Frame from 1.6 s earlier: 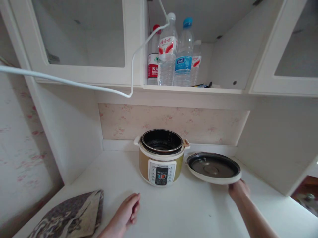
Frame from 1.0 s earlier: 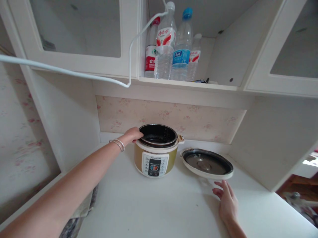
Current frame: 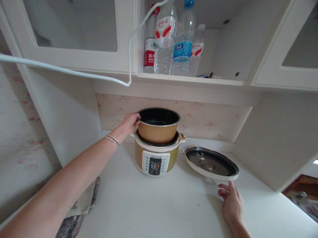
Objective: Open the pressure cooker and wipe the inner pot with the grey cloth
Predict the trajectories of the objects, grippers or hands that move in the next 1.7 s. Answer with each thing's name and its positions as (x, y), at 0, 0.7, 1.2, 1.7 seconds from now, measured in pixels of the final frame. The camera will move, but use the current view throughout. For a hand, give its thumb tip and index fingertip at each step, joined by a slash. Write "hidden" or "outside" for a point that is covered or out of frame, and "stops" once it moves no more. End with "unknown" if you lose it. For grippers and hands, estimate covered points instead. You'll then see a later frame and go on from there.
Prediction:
gold inner pot with black interior: (158, 126) (111, 121) (81, 147) (84, 156)
grey patterned cloth: (79, 206) (79, 206) (79, 206) (86, 204)
left hand: (141, 119)/(140, 116) (87, 116)/(79, 114) (62, 141)/(57, 137) (64, 154)/(62, 149)
right hand: (230, 183)/(224, 184) (234, 191)/(229, 197) outside (68, 233)/(68, 220)

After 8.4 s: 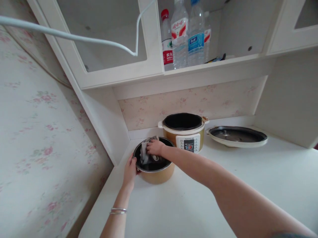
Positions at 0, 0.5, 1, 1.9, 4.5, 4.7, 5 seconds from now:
gold inner pot with black interior: (155, 162) (157, 166) (152, 159) (149, 158) (142, 155) (140, 155) (143, 155)
grey patterned cloth: (148, 151) (152, 153) (191, 140) (173, 156) hidden (162, 160) (164, 157)
left hand: (137, 158)/(135, 153) (136, 158)/(135, 153) (133, 162)/(133, 157) (131, 165)/(135, 160) (152, 160)/(154, 160) (154, 156)/(155, 151) (133, 153)/(134, 153)
right hand: (151, 154)/(151, 158) (152, 150)/(152, 155) (196, 142)/(193, 137) (170, 168)/(169, 164) unknown

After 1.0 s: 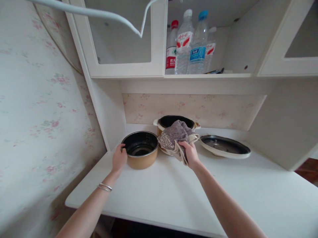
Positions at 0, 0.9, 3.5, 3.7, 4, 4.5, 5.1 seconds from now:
gold inner pot with black interior: (141, 149) (138, 149) (132, 144) (131, 144) (133, 145) (133, 144) (133, 147)
grey patterned cloth: (176, 139) (160, 152) hidden (150, 153) (152, 150) (150, 152) (155, 150)
left hand: (124, 149)/(125, 144) (121, 150)/(125, 147) (140, 150)/(142, 151) (142, 147)/(145, 144) (125, 141)/(126, 141) (132, 146)/(131, 151) (121, 152)/(125, 146)
right hand: (180, 141)/(180, 137) (155, 161)/(156, 158) unknown

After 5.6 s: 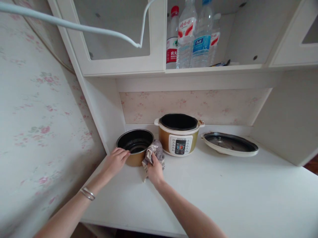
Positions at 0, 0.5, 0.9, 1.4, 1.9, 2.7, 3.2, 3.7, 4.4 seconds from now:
grey patterned cloth: (154, 156) (156, 153) (154, 156) (153, 156) (152, 155) (154, 155) (145, 162) (161, 155) hidden
left hand: (130, 154)/(132, 153) (126, 148)/(128, 143) (126, 149)/(128, 149) (134, 148)/(137, 142) (122, 151)/(125, 151) (120, 147)/(122, 143) (133, 152)/(134, 151) (167, 160)/(163, 150) unknown
right hand: (149, 164)/(150, 151) (155, 158)/(155, 148) (149, 164)/(151, 151) (151, 162)/(151, 150) (149, 162)/(150, 150) (150, 162)/(153, 149) (140, 169)/(143, 154) (157, 172)/(157, 151) (192, 165)/(188, 164)

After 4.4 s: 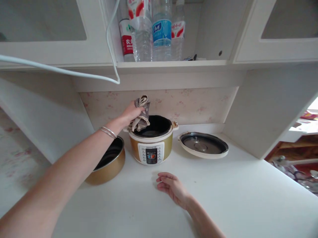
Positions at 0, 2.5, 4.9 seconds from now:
right hand: (161, 180)/(158, 178) (158, 184)/(154, 186) (158, 183)/(154, 184)

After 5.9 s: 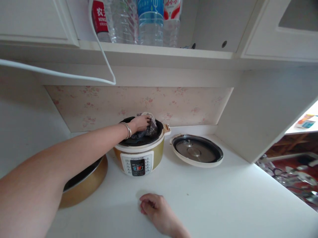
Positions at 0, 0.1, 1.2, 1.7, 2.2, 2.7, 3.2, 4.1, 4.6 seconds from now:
grey patterned cloth: (146, 131) (148, 130) (148, 131) (139, 134) (132, 136) (146, 134) (138, 130) (141, 164) (146, 215)
right hand: (144, 205)/(139, 207) (144, 205)/(139, 207) (144, 206)/(138, 210) (145, 206)/(139, 209) (145, 206)/(138, 209) (145, 206)/(138, 209) (145, 208)/(138, 212) (142, 211)/(139, 206) (176, 202)/(159, 193)

